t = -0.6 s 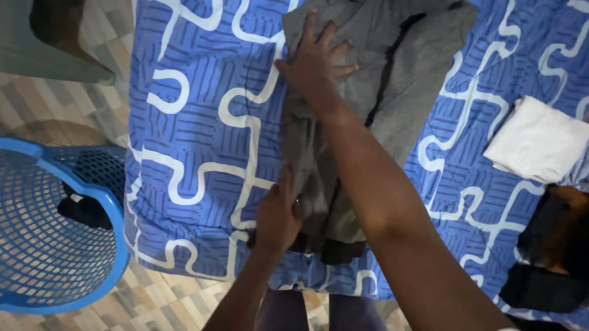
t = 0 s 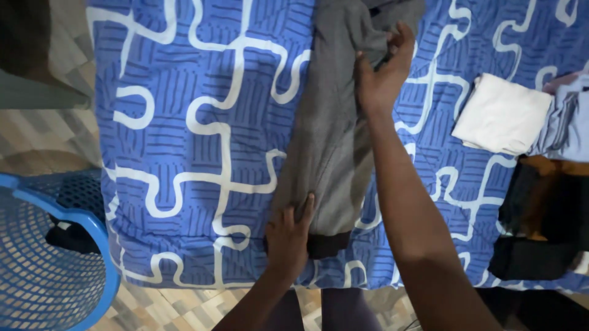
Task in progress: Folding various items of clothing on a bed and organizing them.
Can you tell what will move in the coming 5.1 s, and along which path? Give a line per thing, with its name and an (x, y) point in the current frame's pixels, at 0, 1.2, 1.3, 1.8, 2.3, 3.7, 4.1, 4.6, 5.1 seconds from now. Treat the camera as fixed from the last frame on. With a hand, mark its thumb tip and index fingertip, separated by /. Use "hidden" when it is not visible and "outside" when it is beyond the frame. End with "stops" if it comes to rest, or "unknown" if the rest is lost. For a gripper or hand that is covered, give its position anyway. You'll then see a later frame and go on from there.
gray jacket with black cuffs: (336, 120) (355, 121) (354, 122) (363, 111) (357, 105) (365, 112) (368, 127) (373, 107) (373, 137)
left hand: (302, 231)/(311, 195) (315, 254)/(316, 211) (324, 255)/(321, 219) (368, 155)/(352, 110) (361, 155)/(336, 114) (363, 153)/(342, 113) (319, 207)/(296, 183) (320, 199)/(307, 188) (316, 219)/(299, 206)
right hand: (363, 55)/(400, 23) (328, 66)/(338, 27) (341, 55)/(350, 22) (363, 53)/(355, 32) (351, 52)/(348, 28) (355, 88)/(361, 59) (379, 187)/(400, 170) (365, 206)/(370, 196) (364, 222)/(372, 214)

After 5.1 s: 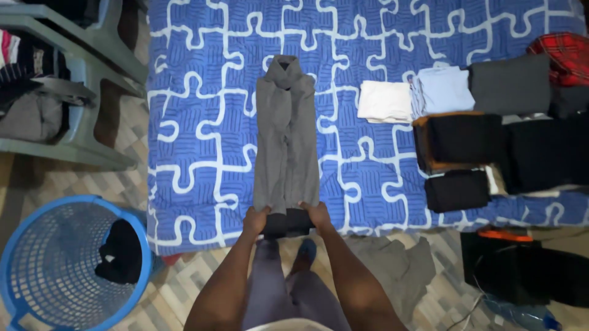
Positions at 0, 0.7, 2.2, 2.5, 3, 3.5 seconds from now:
gray jacket with black cuffs: (287, 147) (284, 167) (288, 191) (289, 191) (293, 190) (290, 169)
left hand: (268, 208)/(259, 208) (268, 212)/(255, 217) (270, 231)/(270, 227) (274, 250)/(266, 243) (272, 238)/(257, 219) (284, 171)/(272, 153)
right hand: (300, 202)/(313, 206) (304, 206)/(326, 203) (307, 224)/(313, 221) (308, 240)/(309, 237) (323, 229)/(331, 211) (303, 168)/(315, 156)

